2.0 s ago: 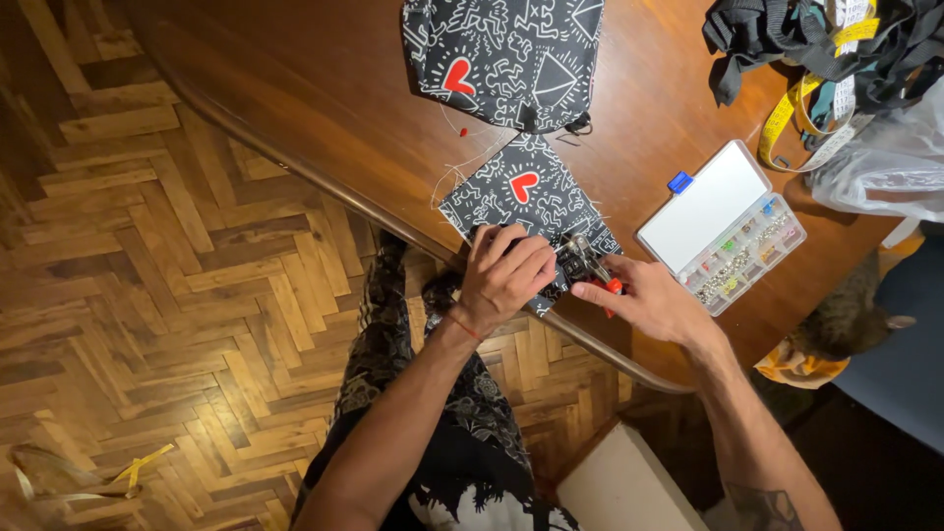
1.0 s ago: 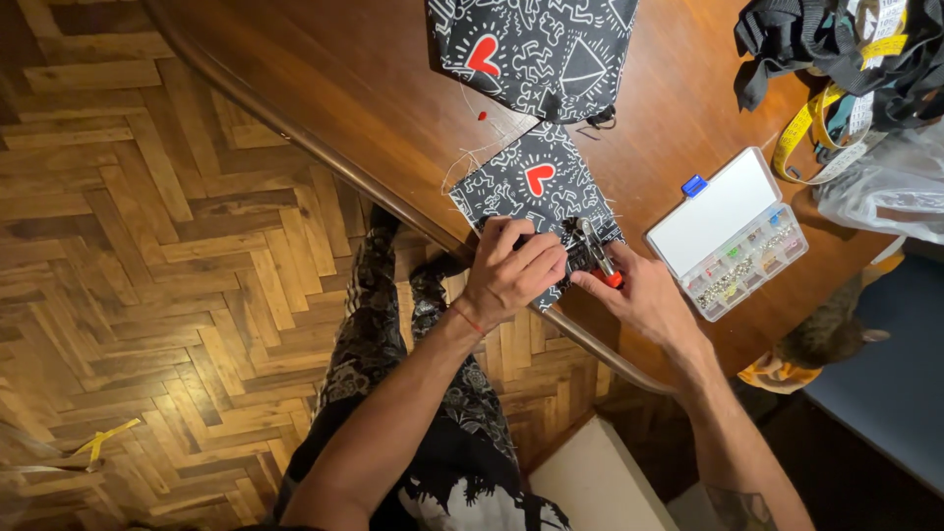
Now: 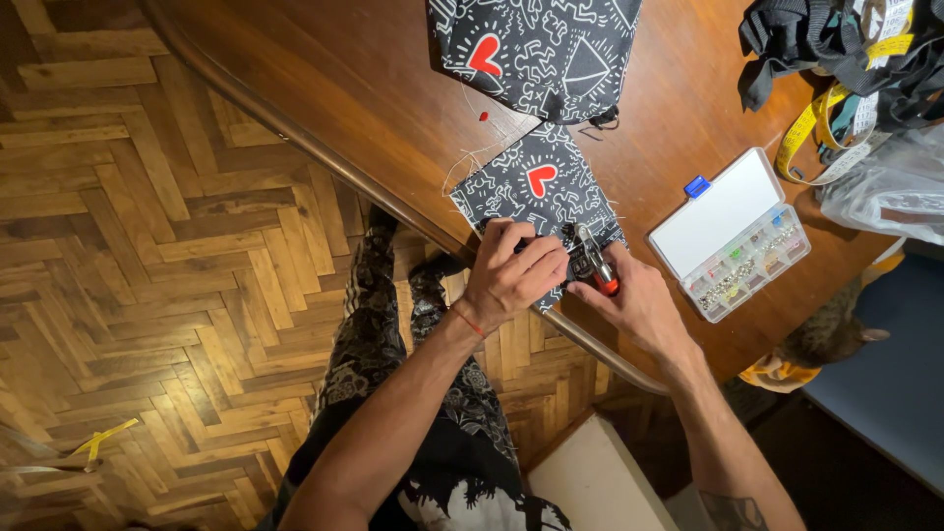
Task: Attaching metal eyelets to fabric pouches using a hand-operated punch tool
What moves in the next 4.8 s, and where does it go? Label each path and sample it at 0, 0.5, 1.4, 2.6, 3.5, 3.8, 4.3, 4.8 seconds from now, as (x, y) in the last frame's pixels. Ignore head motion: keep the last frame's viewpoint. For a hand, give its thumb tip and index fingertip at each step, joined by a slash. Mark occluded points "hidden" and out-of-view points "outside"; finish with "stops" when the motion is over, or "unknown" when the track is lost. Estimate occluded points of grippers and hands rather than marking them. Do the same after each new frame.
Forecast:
red-handled eyelet punch pliers: (594, 258) (595, 259) (599, 261) (593, 267) (600, 269) (599, 270) (605, 276) (615, 282)
small rectangular black patterned pouch with red heart: (538, 207) (539, 206) (548, 212) (548, 212) (545, 222) (544, 222) (549, 232) (568, 221)
left hand: (558, 246)/(561, 256) (560, 247)/(560, 258) (596, 301)/(578, 293) (614, 292)/(596, 286) (618, 287)/(604, 282) (621, 286)/(605, 282) (624, 290)/(599, 297) (631, 293)/(611, 283)
right hand: (574, 290)/(602, 271) (575, 291)/(604, 273) (579, 293)/(600, 277) (593, 290)/(616, 279) (601, 286)/(609, 281) (600, 286)/(609, 284) (600, 289)/(607, 289) (597, 311)/(609, 293)

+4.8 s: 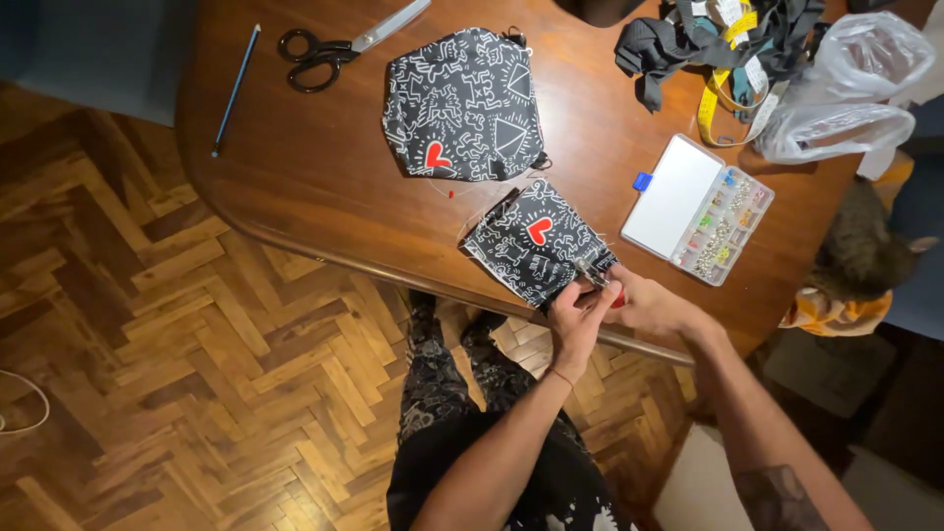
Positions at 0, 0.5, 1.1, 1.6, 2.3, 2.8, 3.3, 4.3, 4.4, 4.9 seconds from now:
red-handled eyelet punch pliers: (599, 280) (600, 289) (611, 291) (599, 176) (571, 159) stops
left hand: (618, 285)/(602, 283) (557, 269)/(559, 270) (543, 268)/(555, 267) (570, 269)/(566, 268) (552, 259)/(552, 239) (549, 259)/(551, 236) (548, 261)/(554, 240) (545, 237)/(556, 229) (543, 236)/(555, 226) (538, 236)/(547, 228)
right hand: (595, 310)/(603, 292) (611, 305)/(591, 280) (631, 318)/(606, 297) (597, 204)/(617, 194) (554, 255)/(557, 240) (550, 254)/(558, 248) (571, 262)/(581, 256) (570, 247)/(571, 234) (567, 244)/(567, 235) (555, 245)/(562, 238)

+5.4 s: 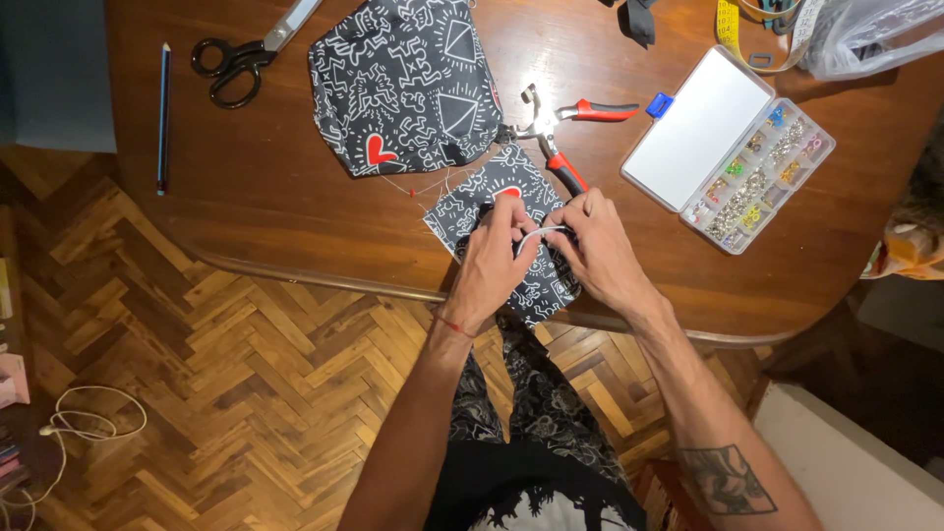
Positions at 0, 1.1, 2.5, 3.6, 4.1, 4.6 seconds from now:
small metal eyelet ring: hidden hidden hidden (559, 297) (595, 251) (595, 254)
left hand: (535, 239)/(522, 221) (536, 240)/(511, 224) (542, 263)/(547, 241) (518, 258)/(528, 228) (498, 283)/(467, 232) (477, 302)/(471, 288)
right hand: (541, 234)/(549, 227) (548, 239)/(554, 238) (551, 251)/(557, 240) (553, 301)/(562, 292) (594, 262)/(597, 250) (574, 181)/(591, 141)

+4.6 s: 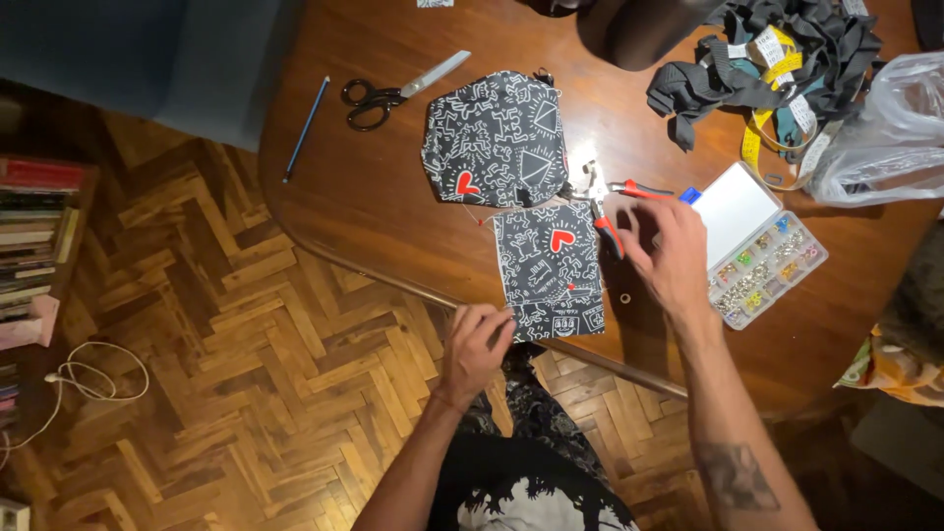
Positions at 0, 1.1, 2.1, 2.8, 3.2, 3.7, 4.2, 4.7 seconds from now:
red-handled eyelet punch pliers: (602, 193) (637, 271) (600, 520) (713, 515) (724, 413) (611, 385) (565, 338) (582, 349)
left hand: (513, 322)/(511, 308) (487, 230)/(489, 225) outside outside (553, 304)/(553, 300) (560, 306)/(556, 300) (567, 374)/(560, 323) (561, 369)/(597, 329)
right hand: (616, 236)/(635, 208) (609, 301)/(636, 236) (571, 514)/(591, 457) (660, 487)/(689, 478) (700, 399)/(726, 384) (615, 383)/(620, 353) (577, 330)/(580, 298) (616, 290)/(619, 282)

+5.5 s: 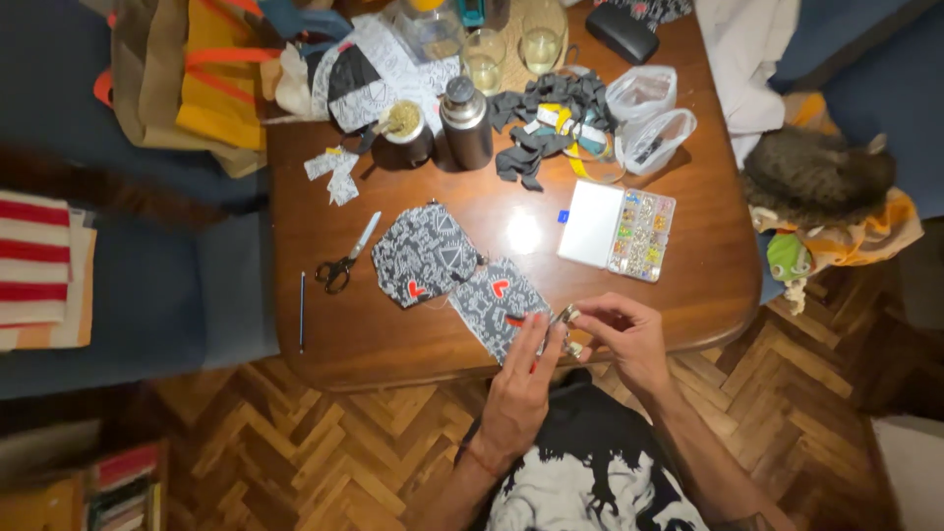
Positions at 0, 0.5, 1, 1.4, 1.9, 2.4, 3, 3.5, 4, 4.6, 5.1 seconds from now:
red-handled eyelet punch pliers: (558, 330) (544, 325) (469, 330) (451, 301) (448, 318) (445, 321) (438, 333) (433, 335) stops
left hand: (532, 361)/(561, 328) (530, 359)/(553, 332) (459, 351)/(476, 314) (443, 319)/(454, 287) (435, 334)/(454, 299) (428, 332)/(457, 294) (419, 335)/(446, 308) (416, 343)/(441, 316) (412, 338)/(436, 321) stops
right hand: (574, 322)/(575, 310) (562, 324)/(557, 315) (493, 316)/(496, 307) (504, 329)/(516, 318) (510, 326)/(512, 321) (489, 313)/(500, 310) (446, 324)/(458, 321) (439, 334)/(454, 322) (450, 332)/(452, 319) stops

